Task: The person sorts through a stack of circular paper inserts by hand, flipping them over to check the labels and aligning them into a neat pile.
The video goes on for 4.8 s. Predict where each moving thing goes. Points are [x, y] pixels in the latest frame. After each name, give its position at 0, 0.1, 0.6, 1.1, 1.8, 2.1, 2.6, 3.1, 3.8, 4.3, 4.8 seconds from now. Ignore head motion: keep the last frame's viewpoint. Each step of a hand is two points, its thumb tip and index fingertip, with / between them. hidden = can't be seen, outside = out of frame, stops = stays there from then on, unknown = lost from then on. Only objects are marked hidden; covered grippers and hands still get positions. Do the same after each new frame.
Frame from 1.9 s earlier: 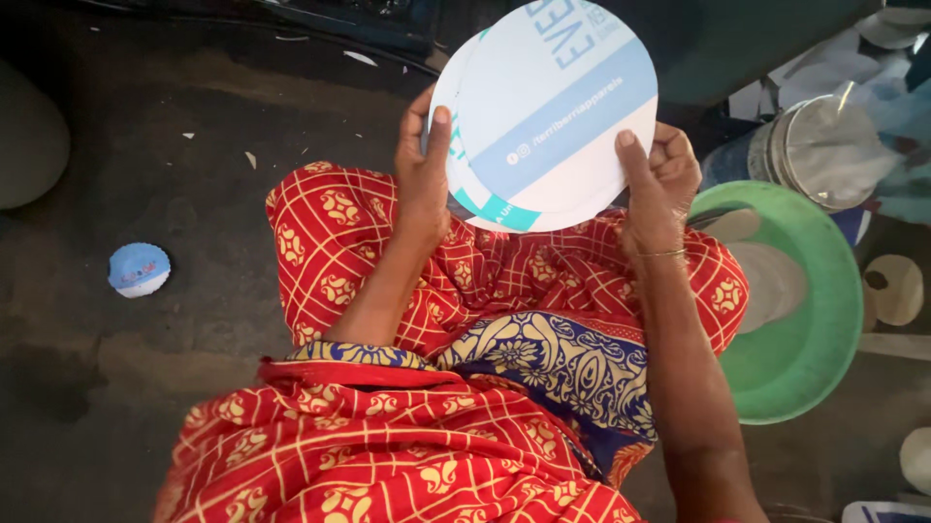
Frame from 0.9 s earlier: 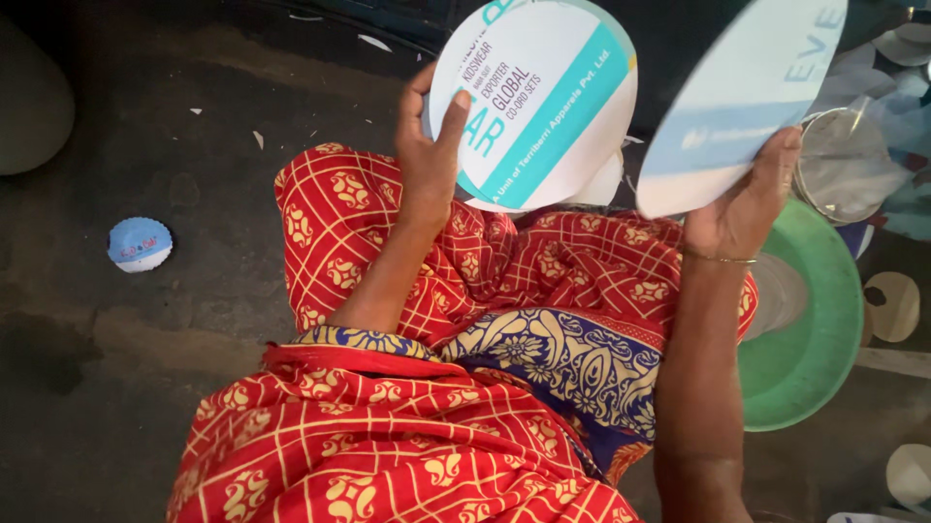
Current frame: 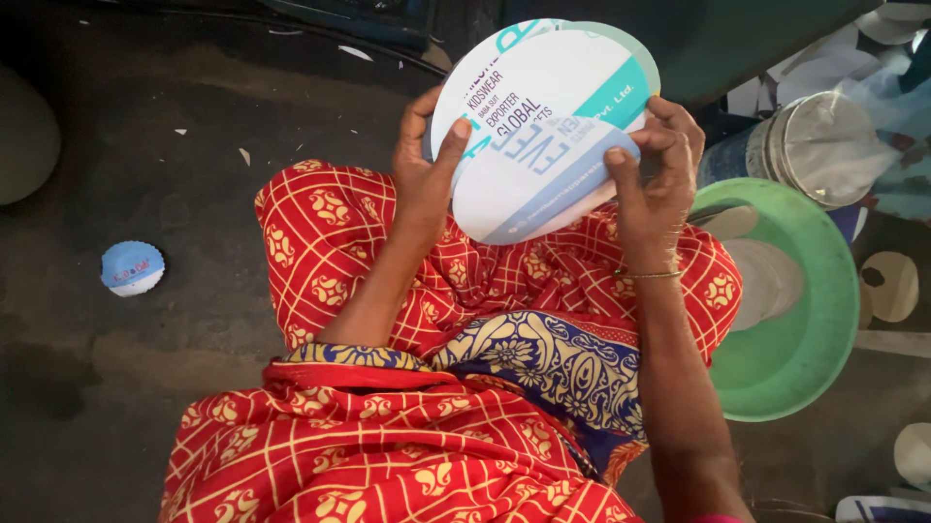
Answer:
stack of printed round paper inserts: [543, 128] [543, 128] [536, 125] [525, 106] [549, 148] [558, 160] [565, 167] [565, 154] [488, 87] [479, 94] [556, 121]
mint paper disc with yellow stripe: hidden hidden hidden [514, 283] [514, 283] [514, 283] [514, 283] [514, 283] [526, 244] [590, 144] hidden
left hand: [465, 124]/[449, 93] [466, 126]/[451, 95] [440, 114]/[434, 89] [442, 108]/[436, 88] [470, 132]/[471, 119] [468, 130]/[468, 109] [490, 138]/[493, 103] [499, 147]/[489, 110] [421, 108]/[416, 87] [416, 105]/[439, 64] [491, 131]/[454, 79]
right hand: [608, 150]/[631, 138] [600, 152]/[623, 142] [601, 159]/[624, 147] [733, 138]/[739, 115] [715, 129]/[700, 102] [646, 131]/[668, 106] [676, 128]/[663, 105] [707, 136]/[650, 99] [572, 229]/[578, 201] [662, 147]/[702, 109] [611, 165]/[626, 127]

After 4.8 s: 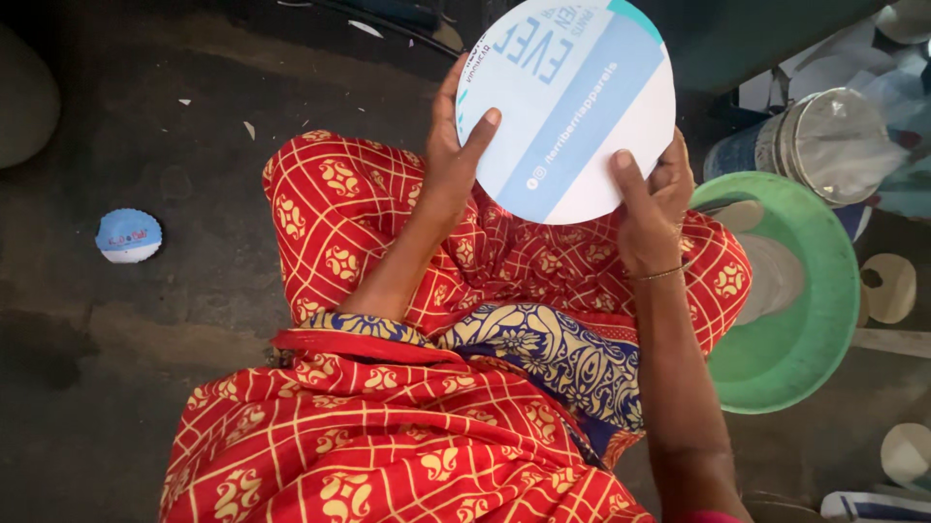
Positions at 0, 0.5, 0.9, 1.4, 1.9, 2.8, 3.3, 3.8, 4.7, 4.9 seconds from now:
stack of printed round paper inserts: [567, 109] [571, 121] [565, 145] [560, 149] [532, 93] [554, 127] [499, 69] [495, 74] [498, 82] [501, 83]
torn grey and white paper disc: hidden hidden hidden hidden hidden hidden [697, 297] [676, 284] [695, 281] [695, 287]
left hand: [501, 117]/[465, 64] [486, 105]/[450, 56] [505, 139]/[513, 114] [510, 142]/[513, 122] [475, 112]/[470, 84] [496, 157]/[495, 117] [457, 107]/[451, 79] [463, 114]/[455, 86] [468, 119]/[457, 95] [466, 119]/[459, 98]
right hand: [623, 154]/[638, 117] [624, 157]/[688, 93] [643, 144]/[653, 100] [687, 134]/[651, 101] [619, 147]/[610, 120] [627, 175]/[667, 118] [769, 295]/[773, 288] [643, 295]/[667, 284] [700, 285]/[715, 281] [713, 284]/[714, 284]

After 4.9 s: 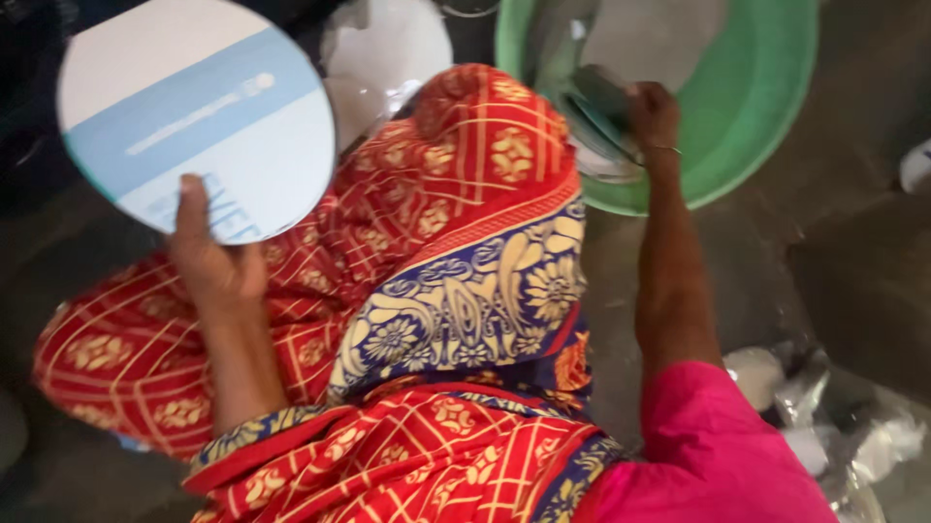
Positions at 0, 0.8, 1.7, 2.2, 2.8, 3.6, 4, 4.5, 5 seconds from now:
stack of printed round paper inserts: [196, 116] [261, 157] [328, 167] [365, 173] [272, 98] [304, 79] [334, 73] [345, 63] [335, 53]
torn grey and white paper disc: [604, 102] hidden hidden hidden [574, 123] hidden hidden hidden [205, 54]
left hand: [188, 184]/[185, 158] [274, 196]/[258, 192] [410, 295]/[419, 287] [359, 212]/[369, 191] [245, 139]/[227, 118] [272, 105]/[256, 76] [300, 102]/[292, 76] [299, 89]/[303, 61] [214, 85]/[284, 51]
right hand: [626, 80]/[629, 77] [580, 132]/[581, 124] [566, 69]/[547, 34] [606, 61]/[611, 69] [563, 150]/[572, 131] [628, 100]/[628, 62] [633, 95]/[627, 72] outside [390, 87]/[363, 89]

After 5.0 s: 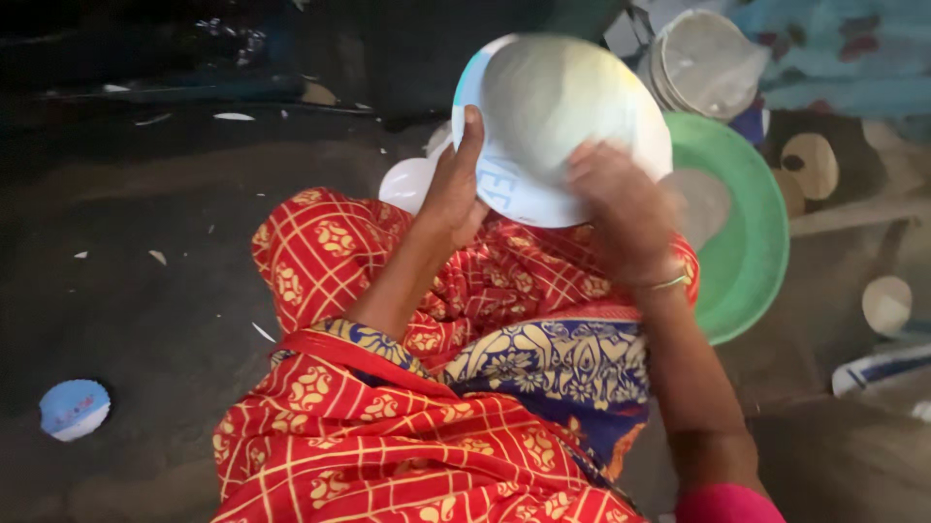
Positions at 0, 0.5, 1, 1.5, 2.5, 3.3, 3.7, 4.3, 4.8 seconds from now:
stack of printed round paper inserts: [553, 138] [531, 124] [520, 118] [524, 141] [529, 174] [562, 161] [569, 156] [567, 158] [555, 153]
torn grey and white paper disc: [557, 109] [530, 124] [514, 121] [522, 144] [526, 174] [569, 160] [578, 156] [574, 163] [551, 152]
left hand: [471, 118]/[502, 118] [433, 110]/[480, 104] [459, 125]/[471, 113] [463, 138]/[454, 101] [479, 139]/[458, 95] [511, 166]/[489, 95] [512, 169]/[494, 99] [492, 169]/[482, 115] [466, 143]/[447, 96]
right hand: [606, 178]/[593, 171] [524, 230]/[510, 218] [507, 234]/[502, 212] [609, 156]/[631, 102] [633, 205]/[582, 174] [662, 217]/[625, 174] [669, 214]/[627, 167] [658, 209]/[629, 166] [631, 206]/[609, 174]

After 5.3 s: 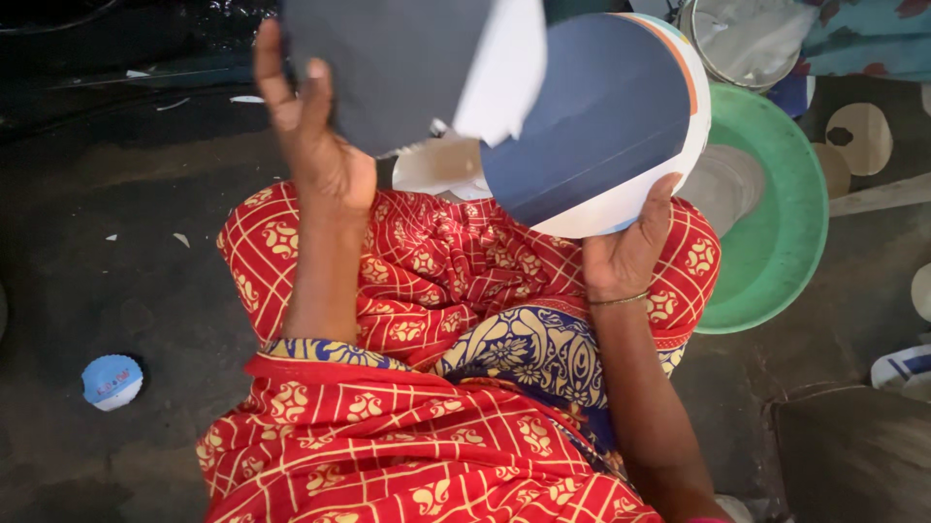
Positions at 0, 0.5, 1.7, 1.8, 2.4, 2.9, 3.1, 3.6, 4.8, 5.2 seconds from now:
stack of printed round paper inserts: [596, 126] [580, 130] [635, 116] [635, 117] [584, 134] [610, 124] [610, 122] [630, 118] [602, 133] [592, 130]
torn grey and white paper disc: [412, 58] [442, 49] [461, 173] stops
navy and white paper disc: [589, 126] [570, 132] [625, 117] [625, 118] [554, 133] [392, 63] [409, 65] [406, 65] [609, 119] [597, 118]
left hand: [337, 77]/[296, 30] [447, 89]/[438, 47] [440, 100]/[417, 57] [444, 98]/[428, 58] [482, 116]/[467, 97] [313, 71]/[278, 44] [343, 68]/[323, 36] [333, 55]/[286, 28] [268, 61]/[297, 59] [279, 62]/[302, 43]
right hand: [674, 180]/[652, 146] [660, 178]/[638, 145] [703, 182]/[683, 145] [701, 182]/[683, 145] [659, 178]/[637, 143] [678, 175]/[660, 140] [676, 177]/[658, 139] [691, 173]/[676, 140] [665, 166]/[649, 143] [652, 163]/[641, 137]

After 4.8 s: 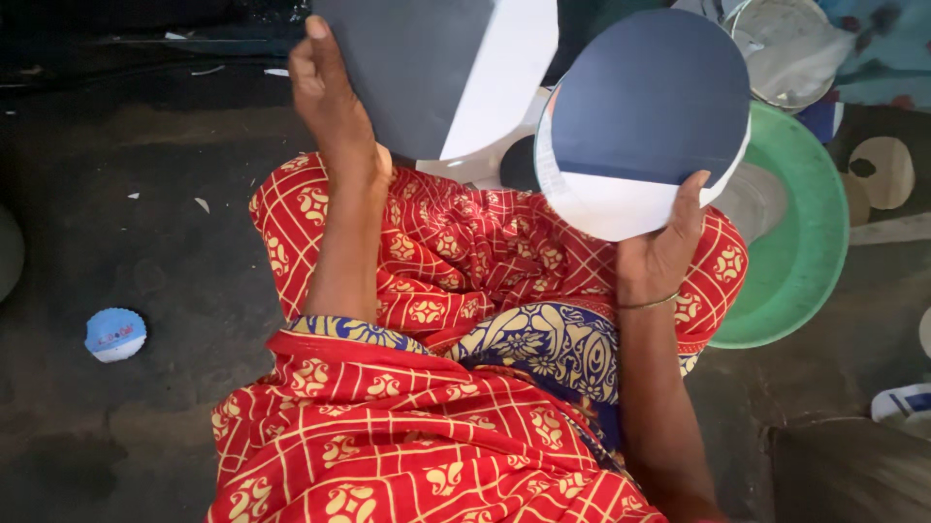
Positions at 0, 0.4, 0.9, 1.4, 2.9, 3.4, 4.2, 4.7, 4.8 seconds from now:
stack of printed round paper inserts: [640, 137] [630, 133] [566, 146] [562, 147] [573, 162] [591, 144] [559, 142] [542, 122] [544, 118]
navy and white paper disc: [649, 123] [637, 121] [574, 120] [569, 118] [545, 66] hidden hidden hidden hidden
dark grey and white paper disc: [433, 65] [438, 61] [511, 190] [514, 176] [477, 128] [466, 95] hidden hidden hidden
left hand: [317, 37]/[343, 38] [327, 39]/[349, 23] [475, 73]/[476, 69] [467, 73]/[458, 82] [385, 52]/[419, 76] [401, 61]/[357, 40] [484, 107]/[508, 106] [488, 109]/[482, 86] [490, 110]/[482, 85]
right hand: [703, 176]/[686, 151] [690, 171]/[679, 144] [618, 179]/[623, 152] [624, 181]/[611, 162] [605, 174]/[643, 129] [637, 163]/[673, 131] [612, 164]/[651, 130] [566, 187]/[646, 123] [569, 183]/[650, 121]

